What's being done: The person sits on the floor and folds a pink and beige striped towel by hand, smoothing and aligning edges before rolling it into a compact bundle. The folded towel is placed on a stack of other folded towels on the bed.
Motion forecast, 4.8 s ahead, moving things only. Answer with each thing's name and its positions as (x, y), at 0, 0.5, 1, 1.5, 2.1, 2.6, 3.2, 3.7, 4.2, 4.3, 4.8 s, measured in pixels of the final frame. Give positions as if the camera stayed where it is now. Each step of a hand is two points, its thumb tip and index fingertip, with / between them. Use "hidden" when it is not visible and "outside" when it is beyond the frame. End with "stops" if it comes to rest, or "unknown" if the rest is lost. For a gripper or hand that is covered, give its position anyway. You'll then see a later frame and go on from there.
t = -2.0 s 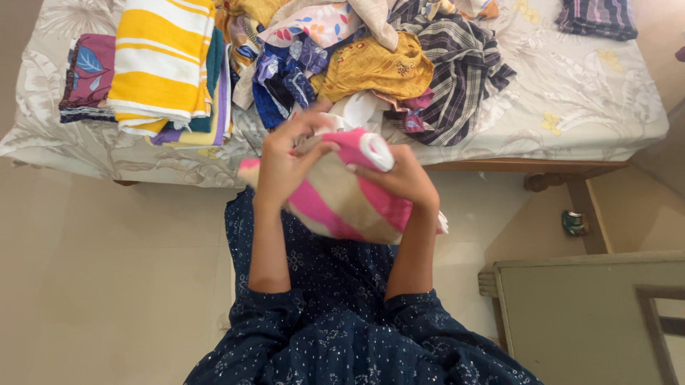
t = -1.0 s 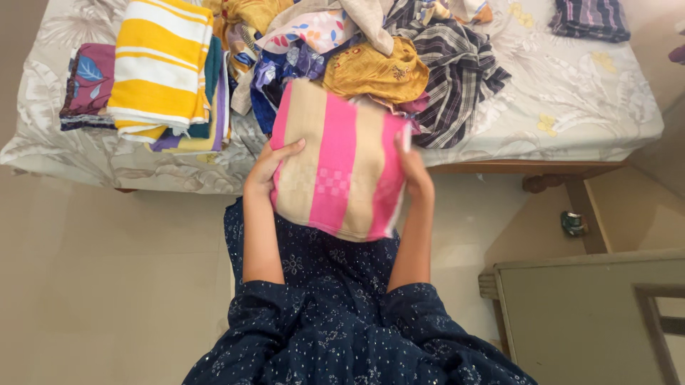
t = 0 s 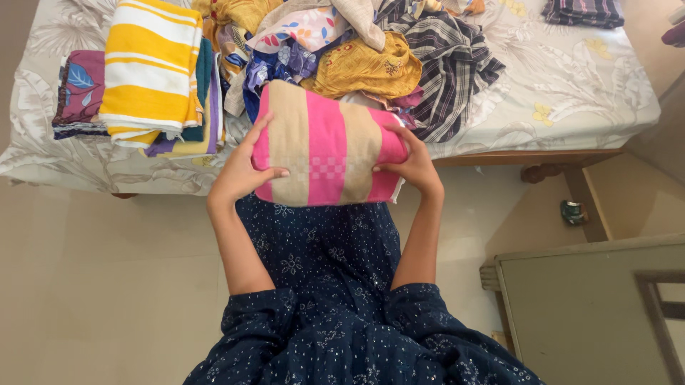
pink and beige striped towel: (327, 148) (327, 150) (384, 160) (314, 132) (305, 140) (327, 140) (290, 184) (281, 185) (271, 201) (268, 207) (216, 211)
left hand: (286, 172)/(269, 116) (266, 144)/(254, 110) (319, 140)/(330, 137) (280, 114)/(318, 105) (261, 114)/(296, 88) (274, 119)/(306, 91) (307, 131)/(324, 134) (287, 151)/(293, 132) (275, 162)/(276, 131) (277, 161)/(279, 128) (175, 135)/(176, 103)
right hand: (375, 170)/(384, 128) (380, 165)/(387, 143) (390, 139)/(409, 119) (324, 212)/(314, 189) (316, 174)/(346, 124) (320, 171)/(326, 154) (302, 192)/(304, 172) (314, 158)/(319, 156) (298, 178)/(301, 165) (293, 183)/(297, 176) (290, 224)/(289, 218)

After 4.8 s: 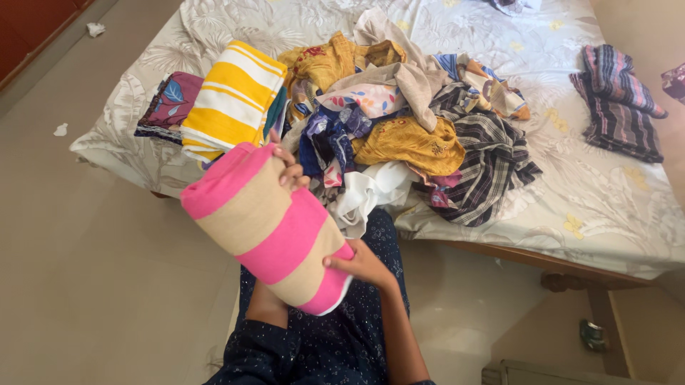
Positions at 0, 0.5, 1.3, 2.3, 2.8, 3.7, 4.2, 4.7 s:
pink and beige striped towel: (270, 227) (263, 227) (283, 236) (280, 165) (251, 152) (243, 94) (253, 88) (263, 80)
left hand: (261, 156)/(273, 133) (250, 158)/(257, 145) (266, 175)/(291, 159) (274, 209)/(254, 201) (247, 188)/(228, 182) (247, 127)/(191, 125) (274, 116)/(230, 86) (278, 128)/(241, 99)
right hand: (326, 258)/(325, 252) (315, 263)/(312, 256) (300, 238)/(296, 224) (300, 149)/(298, 152) (283, 106)/(273, 110) (273, 63)/(278, 65) (278, 64)/(292, 66) (238, 115)/(226, 86)

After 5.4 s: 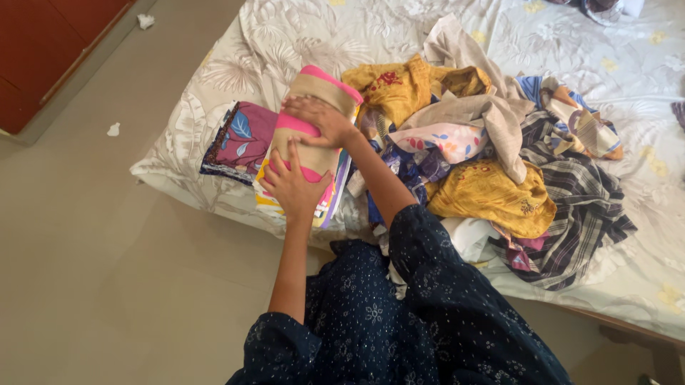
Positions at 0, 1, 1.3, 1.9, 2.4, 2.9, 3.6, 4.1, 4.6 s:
pink and beige striped towel: (310, 130) (307, 135) (311, 137) (312, 138) (317, 146) (317, 164) stops
white fringed towel: (467, 235) (467, 235) (467, 235) (467, 235) (467, 235) (451, 282) (460, 296) (463, 297) (451, 286)
mustard yellow embroidered garment: (495, 197) (495, 197) (495, 197) (495, 197) (495, 197) (495, 197) (495, 197) (462, 204) (503, 185)
left hand: (330, 174)/(289, 139) (330, 175)/(288, 139) (332, 176)/(289, 139) (325, 176)/(282, 137) (329, 173)/(281, 134) (384, 214)/(366, 193) (418, 256)/(407, 236) (412, 256)/(415, 246) (384, 225)/(393, 217)
right hand: (296, 141)/(284, 108) (301, 114)/(303, 80) (308, 120)/(312, 89) (372, 192)/(378, 168) (410, 263)/(436, 250) (423, 265)/(434, 257) (403, 288)/(410, 277) (469, 232)/(488, 217) (516, 186)/(536, 182)

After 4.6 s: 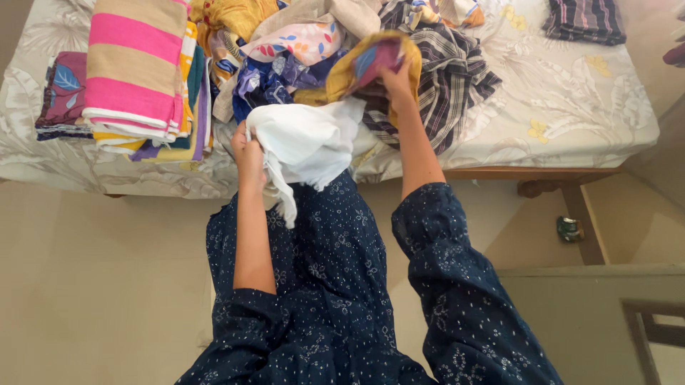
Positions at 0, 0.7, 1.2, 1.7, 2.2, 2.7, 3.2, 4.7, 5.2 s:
white fringed towel: (302, 144) (299, 149) (284, 170) (291, 174) (286, 198) (289, 201) (277, 189) (278, 211) (284, 198)
mustard yellow embroidered garment: (369, 66) (367, 98) stops
left hand: (259, 128)/(265, 119) (273, 110)/(279, 110) (256, 110)/(264, 101) (283, 124)/(259, 98) (315, 145)/(306, 122) (282, 128)/(286, 125) (176, 141)/(167, 137) (201, 145)/(210, 135) (142, 142)/(153, 141)
right hand: (382, 64)/(403, 58) (328, 156)/(342, 121) (309, 151)/(323, 121) (355, 116)/(349, 121) (338, 122)/(333, 124) (330, 138)/(327, 120) (384, 127)/(388, 110) (330, 165)/(330, 154) (420, 139)/(425, 121)

